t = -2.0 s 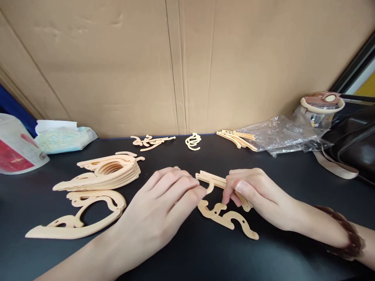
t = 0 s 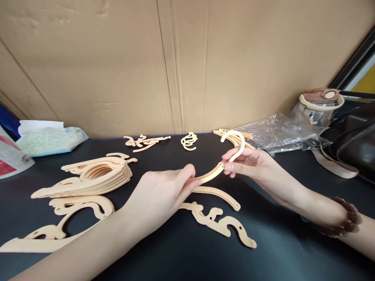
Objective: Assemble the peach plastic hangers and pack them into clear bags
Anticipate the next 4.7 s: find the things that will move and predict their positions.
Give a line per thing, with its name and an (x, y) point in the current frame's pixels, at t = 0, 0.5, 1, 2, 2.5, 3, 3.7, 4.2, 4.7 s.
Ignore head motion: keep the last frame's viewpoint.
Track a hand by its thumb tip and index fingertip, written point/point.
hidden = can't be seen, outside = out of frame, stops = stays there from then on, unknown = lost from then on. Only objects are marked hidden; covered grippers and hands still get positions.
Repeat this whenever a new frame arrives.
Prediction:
peach plastic hanger hook: (240, 142) (230, 160) (226, 169) (229, 173) (196, 135) (187, 137) (185, 139) (212, 158) (223, 172)
peach grooved hanger arm: (202, 180) (209, 195) (174, 202) (171, 200) (183, 171) (177, 168) (178, 171) (191, 193) (176, 207)
peach grooved hanger arm: (216, 191) (216, 191) (216, 191) (216, 191) (216, 191) (216, 191) (250, 157) (215, 193) (220, 205)
left hand: (194, 177)/(184, 185) (196, 199)/(201, 205) (226, 218)/(201, 215) (209, 201)/(201, 204) (186, 176)/(189, 172) (180, 172)/(182, 172) (185, 171)/(191, 165) (199, 188)/(210, 200) (206, 208)/(212, 232)
right hand: (226, 166)/(223, 161) (218, 190)/(219, 181) (217, 202)/(220, 194) (215, 194)/(219, 198) unknown

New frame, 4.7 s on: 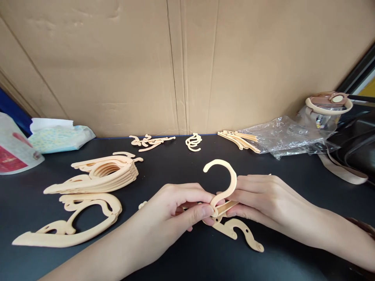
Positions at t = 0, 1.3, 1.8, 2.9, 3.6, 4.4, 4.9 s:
peach plastic hanger hook: (231, 173) (241, 128) (286, 145) (274, 150) (269, 147) (256, 156) (253, 160)
peach grooved hanger arm: (185, 206) (209, 167) (224, 183) (224, 182) (218, 196) (216, 209) (217, 207)
peach grooved hanger arm: (229, 206) (251, 166) hidden (322, 209) (302, 199) (313, 212) (320, 213)
peach wavy hanger extension piece: (201, 207) (201, 207) (196, 190) (194, 178) (190, 200) hidden hidden
left hand: (214, 208)/(220, 232) (187, 174)/(188, 172) (203, 192)/(206, 178) (193, 178)/(189, 184) (212, 203)/(183, 213) (211, 214)/(188, 221) (211, 214)/(195, 206)
right hand: (227, 211)/(224, 212) (256, 173)/(249, 185) (232, 188)/(221, 183) (232, 185)/(216, 180) (233, 199)/(213, 199) (235, 209)/(209, 204) (237, 208)/(209, 201)

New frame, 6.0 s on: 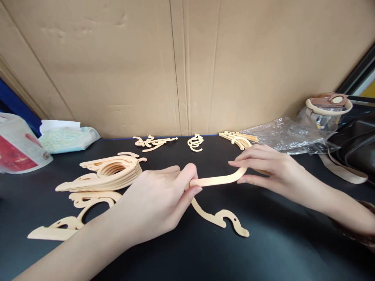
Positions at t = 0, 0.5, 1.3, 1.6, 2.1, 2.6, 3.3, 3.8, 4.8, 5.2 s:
peach plastic hanger hook: (239, 148) (231, 133) (230, 143) (221, 154) (229, 139) (227, 163) (195, 152) (223, 182) (62, 187) (99, 149)
peach grooved hanger arm: (218, 180) (228, 179) (221, 184) (210, 182) (217, 196) (204, 170) (160, 156) (191, 161) (100, 240) (112, 231)
peach grooved hanger arm: (285, 176) (264, 157) (252, 170) (252, 179) (242, 170) (243, 202) (224, 183) (213, 202) (173, 185) (177, 181)
peach wavy hanger extension piece: (191, 188) (190, 176) hidden hidden hidden (211, 150) (168, 137) (212, 150) (145, 201) (88, 244)
peach wavy hanger extension piece: (223, 216) (223, 216) (223, 216) (223, 216) (223, 216) (223, 216) (223, 216) (223, 216) (223, 216) (225, 185)
left hand: (194, 186)/(191, 191) (185, 189)/(207, 194) (206, 194)/(216, 186) (183, 175)/(201, 179) (210, 229)/(187, 237) (224, 203)/(210, 200) (213, 188)/(209, 190) (202, 173)/(213, 197) (194, 169)/(193, 209) (193, 164)/(192, 209)
right hand: (239, 180)/(228, 168) (246, 156)/(237, 143) (236, 169)/(234, 160) (231, 184)/(228, 177) (234, 177)/(229, 168) (229, 212)/(223, 203) (236, 185)/(235, 178) (235, 197)/(223, 188) (227, 222)/(221, 195) (231, 182)/(231, 186)

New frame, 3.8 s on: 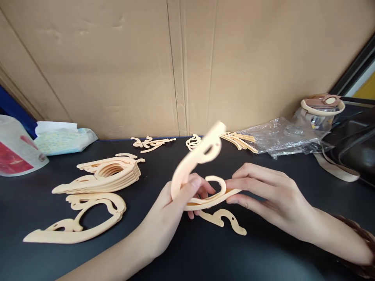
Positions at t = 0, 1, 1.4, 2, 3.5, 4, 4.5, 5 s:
peach plastic hanger hook: (221, 183) (61, 189) (98, 152) (132, 149) (145, 163) (148, 168) (146, 184) (148, 173)
peach grooved hanger arm: (189, 162) (99, 242) (110, 233) (118, 230) (115, 240) (116, 239) (113, 248) (109, 249)
peach grooved hanger arm: (211, 202) (172, 186) (175, 182) (185, 186) (196, 196) (198, 195) (198, 204) (198, 206)
peach wavy hanger extension piece: (210, 151) (144, 202) (87, 246) (94, 239) (89, 247) (87, 248) (86, 258) (78, 257)
peach wavy hanger extension piece: (220, 215) (220, 215) (222, 186) (248, 173) (235, 176) (236, 176) (235, 181) (236, 191)
left hand: (200, 174)/(211, 198) (192, 171)/(191, 210) (191, 165)/(191, 209) (201, 172)/(197, 216) (213, 184)/(204, 222) (213, 186)/(205, 222) (214, 193)/(208, 228) (214, 199)/(205, 233)
right hand: (232, 197)/(221, 188) (225, 222)/(219, 195) (229, 182)/(229, 186) (249, 149)/(249, 163) (231, 187)/(243, 192) (229, 187)/(243, 193) (229, 191)/(242, 195) (230, 197)/(244, 202)

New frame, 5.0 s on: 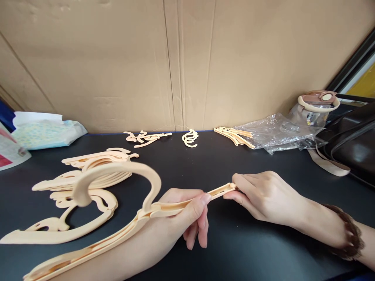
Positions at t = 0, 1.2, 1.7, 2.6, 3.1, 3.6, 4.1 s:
peach plastic hanger hook: (139, 169) (135, 144) (139, 150) (196, 150) (203, 124) (219, 178) (220, 156)
peach grooved hanger arm: (94, 251) (97, 241) (99, 241) (121, 209) (145, 172) (190, 187) (185, 175)
peach grooved hanger arm: (193, 202) (188, 190) (191, 189) (214, 216) (235, 167) (229, 181) (229, 154)
peach wavy hanger extension piece: (56, 263) (60, 252) (61, 252) (96, 198) (124, 159) (193, 166) (181, 162)
peach wavy hanger extension piece: (233, 186) (243, 167) (204, 160) (229, 210) (250, 153) (214, 160) (210, 140)
left hand: (210, 194)/(200, 229) (206, 178)/(197, 217) (211, 182)/(199, 218) (221, 195)/(215, 218) (182, 151)/(184, 151) (217, 190)/(217, 192) (207, 180)/(203, 169)
right hand: (226, 192)/(241, 197) (237, 186)/(233, 174) (226, 187)/(219, 167) (233, 189)/(229, 166) (242, 162)/(250, 176) (233, 197)/(221, 186) (226, 189)/(221, 182)

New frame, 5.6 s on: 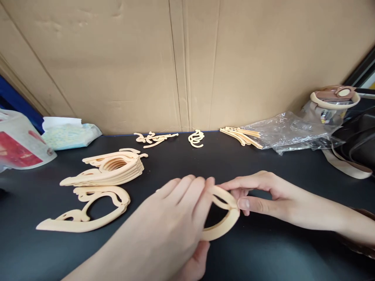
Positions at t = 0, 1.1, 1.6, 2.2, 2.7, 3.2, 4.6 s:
peach plastic hanger hook: (219, 203) hidden (111, 197) stops
peach grooved hanger arm: (216, 231) hidden (94, 223) stops
peach grooved hanger arm: (224, 194) hidden (102, 189) stops
peach plastic hanger hook: hidden (195, 141) (195, 141) (196, 180) (197, 185) stops
pair of peach grooved hanger arms: hidden (241, 136) (241, 136) (241, 136) (247, 137) (247, 139) (224, 166)
pair of peach wavy hanger extension pieces: hidden (156, 139) (156, 139) (158, 140) (157, 143) (158, 144) (204, 186)
right hand: (238, 205)/(214, 192) (230, 212)/(215, 209) (208, 165)/(201, 159) (212, 185)/(201, 183) (240, 139)/(235, 141) (242, 142)/(247, 145) (228, 171)/(223, 170)

